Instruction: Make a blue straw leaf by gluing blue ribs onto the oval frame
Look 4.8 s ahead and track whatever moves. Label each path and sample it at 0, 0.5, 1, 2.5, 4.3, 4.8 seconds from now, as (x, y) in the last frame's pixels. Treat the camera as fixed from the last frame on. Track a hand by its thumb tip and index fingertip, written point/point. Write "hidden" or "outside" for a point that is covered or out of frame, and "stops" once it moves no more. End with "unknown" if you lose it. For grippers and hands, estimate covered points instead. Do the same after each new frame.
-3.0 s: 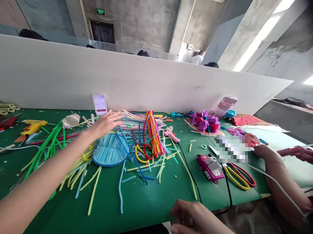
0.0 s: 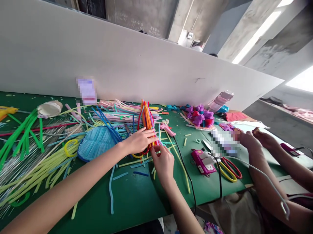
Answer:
long blue pipe cleaner: (155, 144) (160, 161) (143, 192) hidden hidden hidden
left hand: (149, 142)/(158, 140) (151, 146)/(159, 144) (126, 139)/(140, 139) (146, 123)/(155, 122) (145, 203)/(152, 203) (121, 169)/(133, 156)
right hand: (154, 148)/(153, 149) (167, 178)/(171, 187) unknown

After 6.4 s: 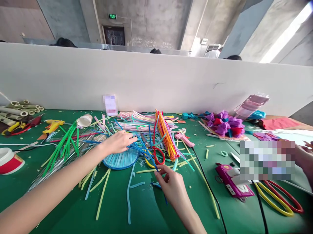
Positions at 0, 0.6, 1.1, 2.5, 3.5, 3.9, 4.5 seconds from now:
bunch of long blue pipe cleaners: (128, 144) (133, 131) (127, 154) (100, 151) (103, 149) (83, 146) (102, 168)
bent blue pipe cleaner: hidden (176, 147) (137, 160) hidden hidden hidden hidden
left hand: (128, 145)/(134, 141) (131, 135)/(130, 136) (139, 145)/(136, 145) (108, 143)/(109, 140) (103, 139)/(107, 135) (62, 133)/(72, 130) (79, 137)/(84, 136)
right hand: (156, 170)/(155, 168) (166, 162)/(167, 164) (133, 158)/(134, 160) (119, 148)/(121, 153) (105, 153)/(104, 161) (112, 161)/(114, 169) (124, 149)/(125, 144)

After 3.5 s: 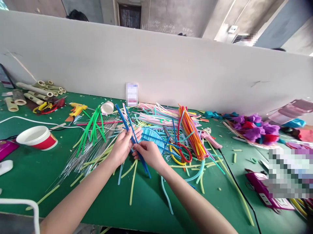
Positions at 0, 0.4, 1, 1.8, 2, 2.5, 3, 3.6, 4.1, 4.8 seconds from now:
short blue pipe cleaner rib: (174, 131) (174, 131) (174, 131) (174, 131) (174, 131) hidden hidden (183, 117) (143, 149) (160, 154)
bunch of long blue pipe cleaners: (134, 140) (116, 135) (132, 158) (143, 165) stops
pair of long blue pipe cleaners: (142, 137) (141, 136) (143, 137) (154, 136) stops
bent blue pipe cleaner: hidden hidden hidden (127, 128) (141, 141) (165, 105) (167, 111) (169, 115) stops
left hand: (133, 129)/(136, 126) (95, 119)/(104, 117) (107, 124)/(113, 124) (127, 126)/(129, 126) (132, 137)/(133, 136) (135, 138)/(138, 139) (134, 137)/(134, 139) (135, 142)/(134, 144) (135, 137)/(135, 137) (153, 147)/(154, 149)
right hand: (134, 144)/(133, 152) (143, 153)/(144, 161) (151, 142)/(151, 137) (133, 151)/(134, 155) (139, 151)/(140, 155) (174, 115)/(175, 112) (177, 128)/(177, 130) (194, 125)/(192, 125) (155, 151)/(153, 151) (166, 154)/(164, 153)

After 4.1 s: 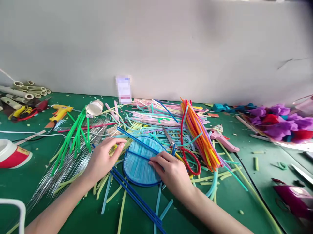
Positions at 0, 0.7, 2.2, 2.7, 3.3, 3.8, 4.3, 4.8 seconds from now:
short blue pipe cleaner rib: (138, 155) (157, 163) (147, 159) stops
pair of long blue pipe cleaners: (142, 143) (142, 143) (142, 143) (142, 143) (142, 143) (142, 143) (140, 142) (161, 115)
left hand: (123, 146)/(125, 144) (147, 159)/(149, 159) (157, 189)/(155, 163) (157, 185)/(152, 160) (155, 182)/(149, 160) stops
right hand: (151, 162)/(149, 162) (165, 167)/(162, 164) (168, 167)/(167, 167) (166, 167)/(166, 168) (167, 166)/(167, 163) (169, 156)/(168, 155) (163, 153)/(163, 154) (173, 130)/(175, 129)

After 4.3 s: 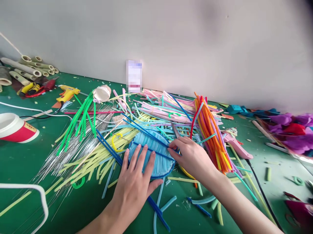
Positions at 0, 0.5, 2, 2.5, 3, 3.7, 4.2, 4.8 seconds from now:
pink hot glue gun: (237, 146) (237, 146) (229, 142) (272, 146) (226, 146) (164, 146) (164, 146) (170, 148)
short blue pipe cleaner rib: (154, 152) (154, 152) (154, 152) (154, 152) (156, 165) (148, 164) stops
pair of long blue pipe cleaners: (149, 135) (175, 109) (173, 118) stops
left hand: (161, 177)/(156, 154) (159, 178)/(155, 154) (154, 175)/(161, 166) (158, 179)/(161, 160) (156, 176)/(162, 174) (159, 194)/(164, 190) (160, 200)/(164, 193) (159, 197)/(164, 194)
right hand: (170, 149)/(170, 149) (186, 126)/(187, 125) (242, 149)/(244, 147) (280, 152)/(261, 153) unknown

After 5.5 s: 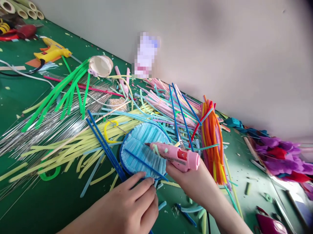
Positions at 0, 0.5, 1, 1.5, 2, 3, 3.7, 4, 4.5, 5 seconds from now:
pink hot glue gun: (177, 156) (184, 162) (193, 170) (201, 178) (210, 185) (236, 199) (254, 195) (252, 196) (248, 199) (248, 199)
short blue pipe cleaner rib: (146, 164) (148, 165) (150, 166) (151, 166) (150, 166) (151, 166) (155, 171) (153, 169) (147, 162) (146, 148)
left hand: (151, 208)/(157, 200) (151, 204)/(158, 197) (153, 205)/(160, 199) (153, 211)/(160, 199) (149, 210)/(159, 200) (147, 201)/(162, 195) (144, 177)/(157, 173) (142, 177)/(155, 177) (144, 184)/(153, 182) (125, 158)/(135, 152)
right hand: (168, 164)/(158, 156) (176, 169)/(163, 159) (184, 178)/(180, 179) (191, 185)/(179, 172) (196, 189)/(186, 182) (205, 195)/(194, 175) (245, 198)/(248, 191) (226, 183)/(220, 176) (169, 177)/(165, 177) (168, 161)/(165, 162)

